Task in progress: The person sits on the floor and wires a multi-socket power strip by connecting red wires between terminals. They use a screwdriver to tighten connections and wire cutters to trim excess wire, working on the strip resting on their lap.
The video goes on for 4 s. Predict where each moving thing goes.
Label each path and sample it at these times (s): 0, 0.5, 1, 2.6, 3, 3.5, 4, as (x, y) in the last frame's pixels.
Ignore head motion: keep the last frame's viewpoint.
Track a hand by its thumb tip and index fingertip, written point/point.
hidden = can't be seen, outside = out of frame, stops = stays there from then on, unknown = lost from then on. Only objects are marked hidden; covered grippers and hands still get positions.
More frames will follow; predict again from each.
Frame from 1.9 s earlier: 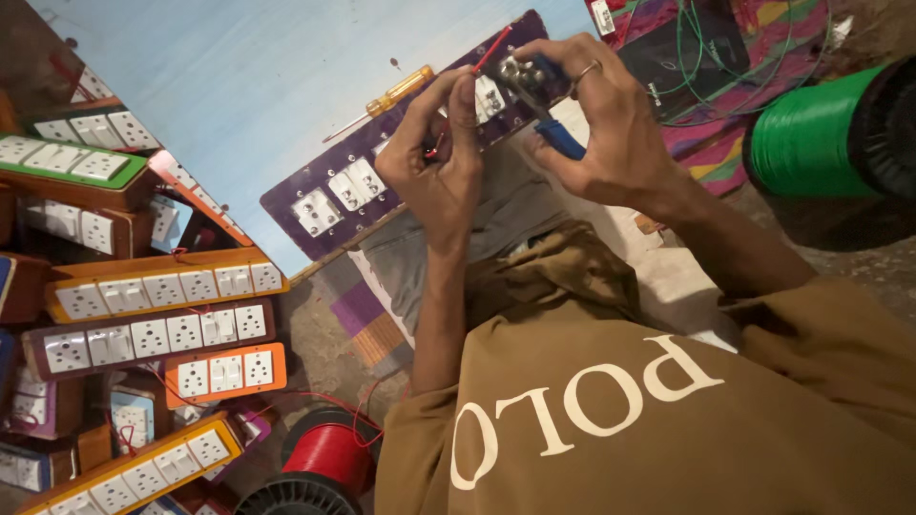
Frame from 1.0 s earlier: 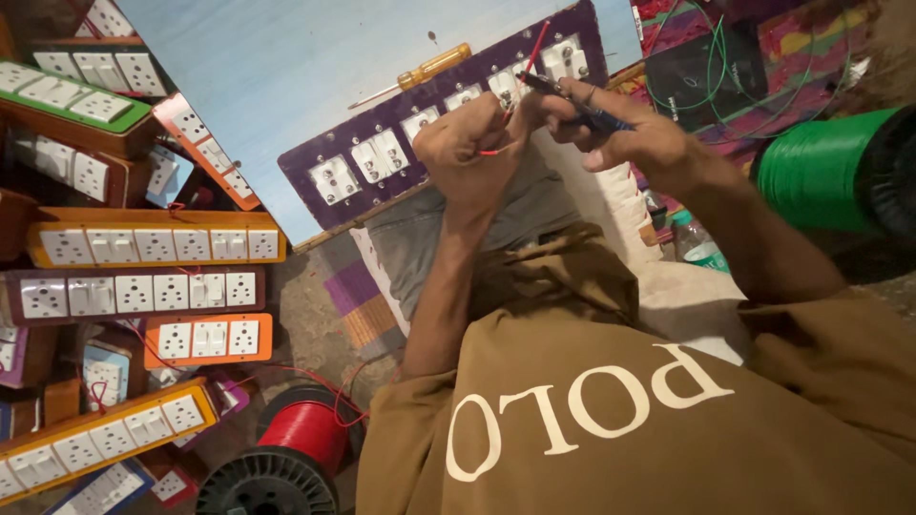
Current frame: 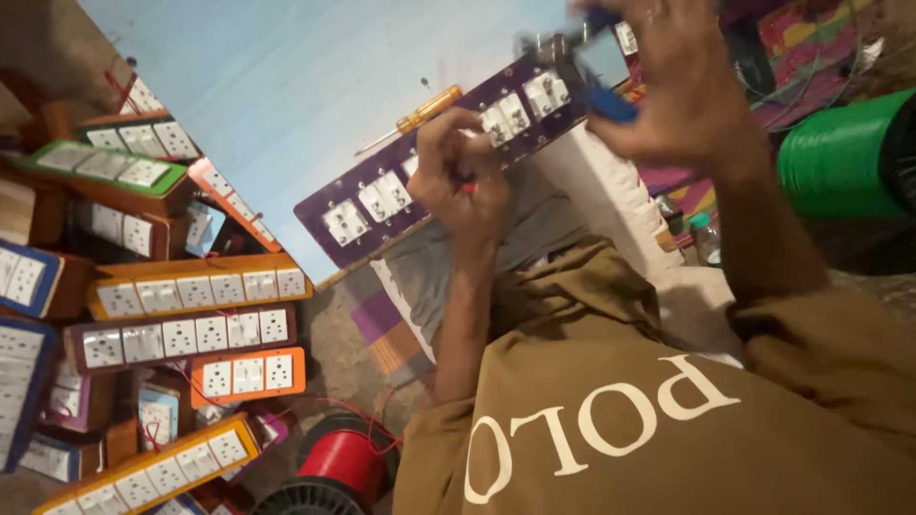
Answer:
blue-handled wire cutters: (506, 89) (412, 26) stops
red wire piece: (505, 90) (471, 96) (486, 76) (480, 135) (496, 127) (529, 133) (533, 130)
long red wire from spool: (467, 187) (444, 198) (448, 206) (474, 189) (480, 185) (494, 192) (499, 190)
left hand: (484, 127)/(464, 134) (454, 123)/(449, 109) (461, 118)/(454, 108) (506, 131)/(478, 155) (489, 131)/(497, 122) (507, 145)/(517, 118) (508, 139)/(521, 113)

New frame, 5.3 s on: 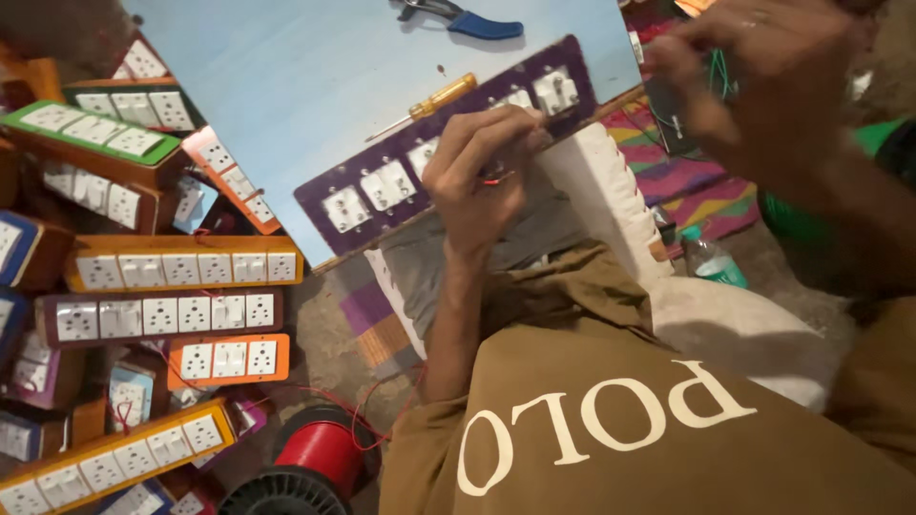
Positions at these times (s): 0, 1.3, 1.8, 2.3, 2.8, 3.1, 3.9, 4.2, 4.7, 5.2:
yellow-handled screwdriver: (425, 107) (503, 141) (480, 159) (468, 156) (469, 151) (449, 163) (452, 155) (444, 150) stops
red wire piece: hidden (451, 115) (461, 138) (455, 141) (458, 139) (439, 150) stops
long red wire from spool: (492, 180) (274, 206) (357, 199) (337, 203) (339, 198) (335, 198) (331, 204) (335, 206) (310, 234) (345, 216)
left hand: (528, 133)/(526, 112) (370, 162)/(336, 178) (381, 192)/(361, 180) (376, 190)/(347, 183) (376, 192)/(348, 183) (375, 192)/(343, 181) (363, 199)/(334, 189) (366, 200)/(337, 192) (343, 189)/(321, 211) (367, 197)/(342, 201)
right hand: (650, 63)/(660, 59) (431, 142)/(440, 128) (438, 150)/(438, 140) (431, 156)/(434, 145) (435, 158)/(436, 146) (414, 167)/(418, 157) (414, 164)/(414, 147) (413, 164)/(415, 151) (415, 167)/(417, 153) (408, 162)/(413, 147)

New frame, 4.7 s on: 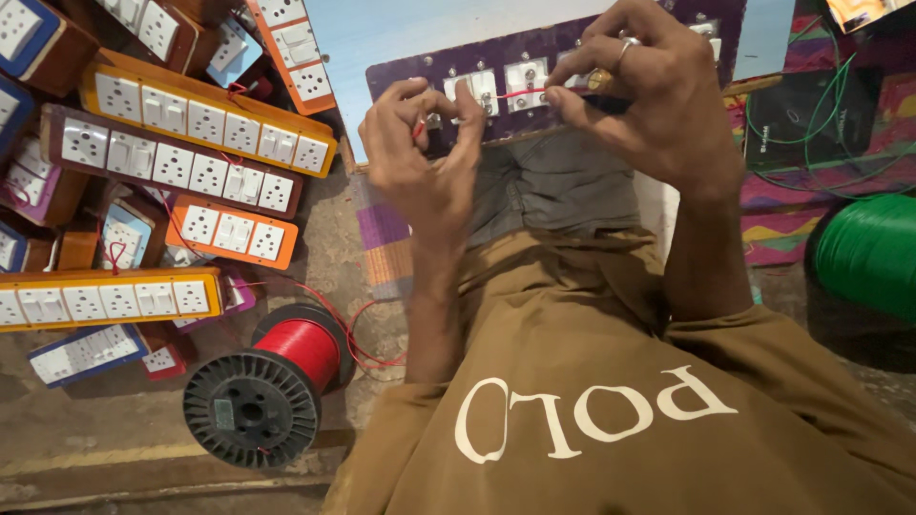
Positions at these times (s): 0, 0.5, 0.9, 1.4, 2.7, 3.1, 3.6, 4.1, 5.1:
yellow-handled screwdriver: (598, 82) (602, 80) (602, 83) hidden (486, 137) (553, 93) hidden hidden (702, 134)
red wire piece: (525, 92) (525, 89) (520, 86) (583, 84) stops
long red wire from spool: (418, 129) (456, 122) (458, 111) (436, 104) hidden (434, 101) (439, 103) (450, 110) (472, 124)
left hand: (468, 90)/(439, 106) (484, 109)/(462, 103) (483, 108)/(463, 104) (489, 114)/(454, 98) (491, 119)/(460, 81) (507, 112)/(468, 106) (494, 108)/(459, 107) (511, 126)/(489, 104) (527, 110)/(502, 93)
right hand: (556, 91)/(566, 75) (553, 82)/(565, 67) (545, 81)/(556, 61) (598, 49)/(611, 5) (471, 126)/(441, 98) (561, 84)/(593, 31) (524, 106)/(497, 86) (500, 137)/(514, 99) (870, 161)/(813, 77)

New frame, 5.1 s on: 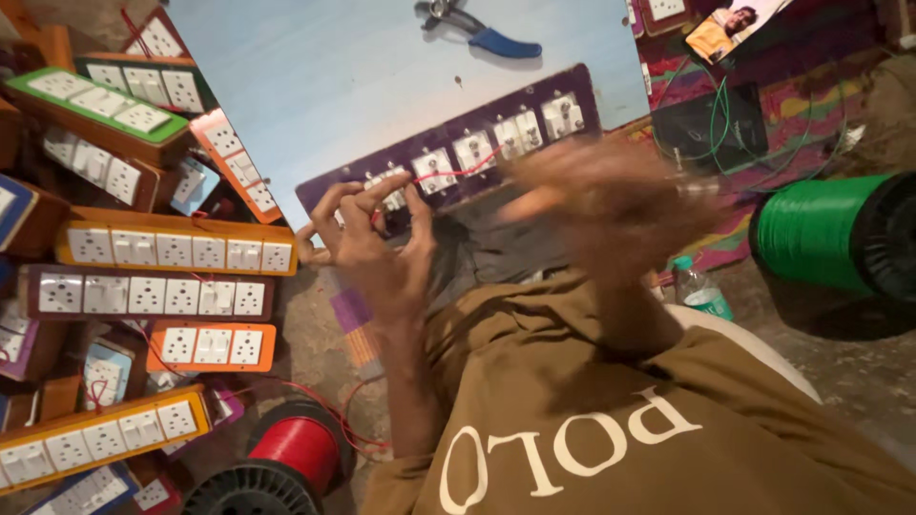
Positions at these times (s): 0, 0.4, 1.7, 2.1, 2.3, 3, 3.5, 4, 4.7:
yellow-handled screwdriver: (532, 205) (633, 126) (608, 130) (603, 127) (592, 134) (608, 131) (622, 117) (628, 117) (646, 121)
long red wire from spool: (378, 217) (548, 142) (447, 296) (459, 270) (458, 266) (453, 249) (468, 240) (476, 225) (464, 217)
left hand: (423, 197)/(396, 188) (579, 139)/(557, 122) (547, 172)/(537, 162) (524, 191)/(536, 145) (525, 192)/(537, 148) (530, 167)/(541, 130) (540, 161)/(549, 127) (552, 157)/(553, 113) (581, 132)/(573, 97)
right hand: (651, 204)/(595, 150) (652, 108)/(670, 74) (632, 154)/(617, 118) (623, 134)/(621, 116) (602, 148)/(605, 133) (631, 133)/(628, 129) (636, 103)/(631, 98) (632, 105)/(630, 107) (657, 110)/(648, 98)

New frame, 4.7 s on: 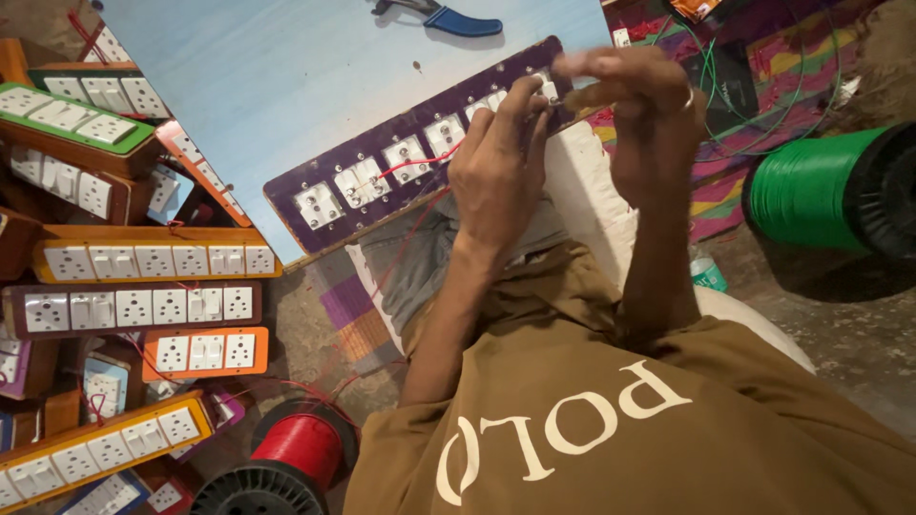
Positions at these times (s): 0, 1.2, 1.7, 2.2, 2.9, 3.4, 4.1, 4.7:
blue-handled wire cutters: (429, 13) (429, 13) outside (480, 103) (524, 190) (569, 193) (591, 140) (585, 136)
yellow-handled screwdriver: (584, 97) (661, 54) (446, 93) stops
long red wire from spool: (432, 209) (315, 318) (311, 324) (316, 324) (461, 152) (517, 166) (514, 126) (530, 120)
left hand: (547, 110)/(532, 73) (546, 115)/(539, 99) (531, 114)/(501, 92) (504, 119)/(495, 112) (498, 160)/(489, 148) (530, 200)/(509, 184) (519, 134)/(514, 112) (562, 135)/(524, 107)
right hand: (617, 81)/(605, 69) (606, 85)/(672, 36) (407, 39)/outside outside (520, 214)/(511, 191) (540, 203)/(562, 176) (564, 163)/(585, 91) (579, 152)/(595, 123)

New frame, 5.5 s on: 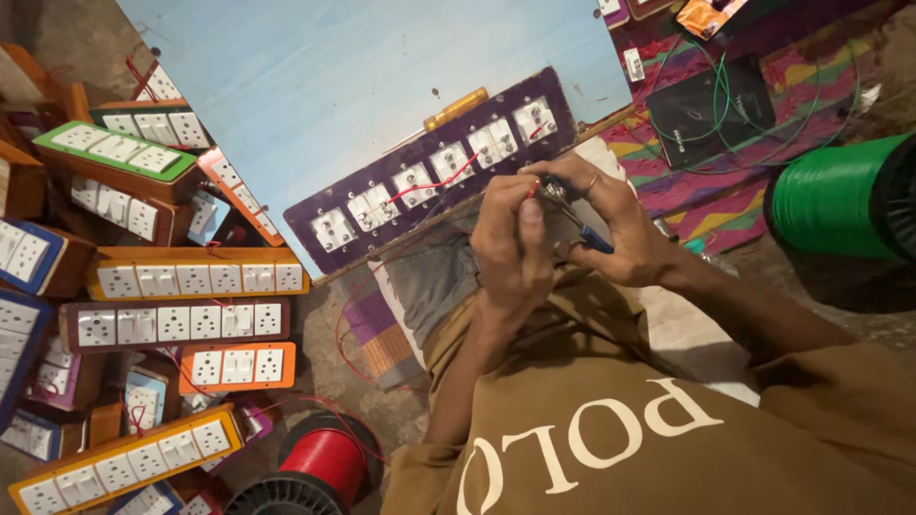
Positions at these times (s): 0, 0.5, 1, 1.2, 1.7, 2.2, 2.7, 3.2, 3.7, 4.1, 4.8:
blue-handled wire cutters: (570, 215) (565, 228) (479, 31) (448, 31) stops
yellow-handled screwdriver: (439, 119) (439, 119) (439, 119) (438, 122) (598, 40) (637, 93) (571, 147) (554, 154) (585, 120) (564, 124) (540, 136)
long red wire from spool: (534, 189) (519, 222) (503, 171) (491, 166) (497, 159) (494, 154) (497, 148) (490, 151) (494, 150) (485, 151) (486, 165)
short red wire piece: (538, 130) (538, 130) (538, 130) (538, 130) (538, 130) (538, 130) (502, 149) (510, 144) (554, 115) hidden hidden
left hand: (531, 203)/(536, 194) (535, 233)/(502, 247) (518, 156)/(500, 149) (511, 162)/(493, 155) (518, 153)/(499, 154) (521, 152)/(498, 149) (496, 160)/(497, 130) (497, 157)/(494, 133) (505, 158)/(497, 125) (523, 154)/(489, 140) (513, 152)/(491, 166)
right hand: (556, 250)/(531, 171) (555, 254)/(551, 215) (471, 80)/outside (443, 113)/(441, 100) (559, 66)/(566, 34) (609, 103)/(611, 93) (530, 161)/(531, 144) (524, 158)/(538, 151) (522, 128)/(525, 112) (559, 142)/(585, 111) (549, 147)/(542, 119)

